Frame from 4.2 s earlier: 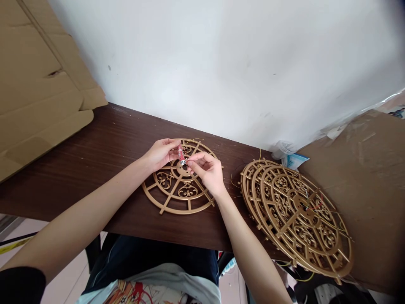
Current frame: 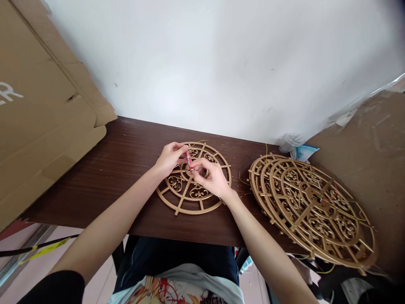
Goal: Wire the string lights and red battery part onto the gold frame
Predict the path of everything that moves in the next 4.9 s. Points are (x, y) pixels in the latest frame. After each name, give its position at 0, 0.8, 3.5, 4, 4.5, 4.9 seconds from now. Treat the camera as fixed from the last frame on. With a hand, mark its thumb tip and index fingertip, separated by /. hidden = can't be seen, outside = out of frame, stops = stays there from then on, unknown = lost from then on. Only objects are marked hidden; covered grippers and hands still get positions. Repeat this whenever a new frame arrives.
thin yellow string light wire: hidden hidden (200, 139) (200, 139) (198, 154) (200, 152)
left hand: (189, 147)/(186, 149) (192, 148)/(188, 148) (194, 149)/(191, 150) (194, 149)/(193, 148) (193, 146)/(192, 141) (192, 153)/(195, 153)

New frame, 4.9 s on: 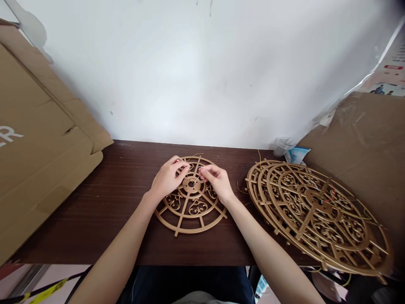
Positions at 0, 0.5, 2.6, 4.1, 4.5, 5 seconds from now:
red battery stick: (181, 173) (182, 168) (183, 170) (168, 181) stops
thin yellow string light wire: (196, 167) (194, 173) (176, 157) (178, 160) (177, 160) (183, 156)
left hand: (188, 168)/(191, 168) (188, 179)/(189, 181) (196, 167)/(198, 166) (171, 152)/(172, 153) stops
right hand: (200, 169)/(199, 172) (199, 171)/(199, 171) (196, 173)/(195, 175) (203, 177)/(205, 182) (201, 173)/(203, 178) (213, 163)/(216, 154)

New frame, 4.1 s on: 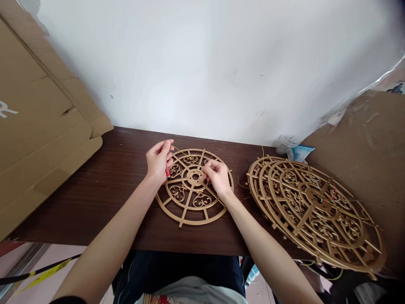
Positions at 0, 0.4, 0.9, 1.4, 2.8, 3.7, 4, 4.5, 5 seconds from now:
red battery stick: (168, 171) (166, 170) (166, 170) (167, 171) (168, 171) (168, 172) (172, 177) (182, 163) (181, 160)
thin yellow string light wire: (179, 150) (178, 150) (184, 147) (185, 146) (186, 146) (187, 147) (198, 148) (199, 159) (200, 159)
left hand: (173, 141)/(174, 142) (170, 140)/(171, 141) (170, 140)/(172, 141) (172, 141)/(173, 143) (174, 142)/(174, 143) (176, 143)/(176, 144) (190, 151)/(192, 149) (200, 160)/(203, 159) (197, 159)/(198, 157)
right hand: (204, 169)/(206, 173) (202, 164)/(204, 170) (215, 155)/(218, 146) (219, 165)/(229, 160) (219, 163)/(226, 165) (219, 160)/(217, 176) (217, 155)/(212, 151) (202, 162)/(199, 160) (204, 161)/(202, 163)

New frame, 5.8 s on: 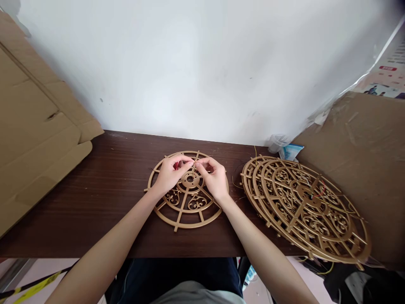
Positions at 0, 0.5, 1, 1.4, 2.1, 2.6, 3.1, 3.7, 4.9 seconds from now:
red battery stick: (177, 165) (181, 164) (184, 161) (186, 164) (187, 165) (188, 164) (188, 164) (188, 164) (175, 169)
thin yellow string light wire: (194, 162) (194, 164) (195, 164) (196, 163) (195, 165) (196, 164) (196, 165) (195, 164) (183, 174)
left hand: (194, 163)/(195, 164) (184, 156)/(190, 155) (192, 162)/(188, 155) (195, 166)/(193, 158) (195, 166)/(194, 159) (195, 167)/(194, 159) (196, 167)/(194, 159) (196, 167)/(193, 162) (174, 148)/(167, 154)
right hand: (197, 164)/(196, 164) (199, 163)/(198, 164) (201, 161)/(200, 162) (199, 162)/(198, 164) (198, 163)/(196, 165) (198, 163)/(197, 164) (198, 163)/(197, 165) (198, 164)/(197, 165) (187, 176)/(186, 179)

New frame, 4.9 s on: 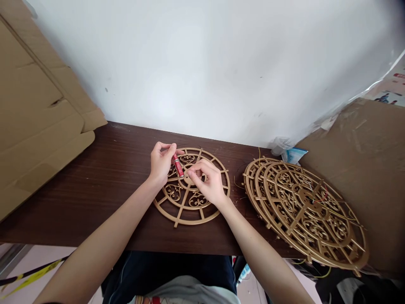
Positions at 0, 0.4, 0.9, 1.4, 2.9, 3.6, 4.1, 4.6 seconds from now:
thin yellow string light wire: (186, 170) (182, 176) (182, 176) (183, 176) (184, 178) (184, 179) (184, 178) (204, 153)
right hand: (190, 172)/(189, 175) (187, 176)/(186, 180) (189, 174)/(189, 178) (189, 173)/(190, 177) (190, 176)/(191, 181) (190, 176)/(192, 183) (190, 177)/(191, 182) (211, 156)/(206, 162)

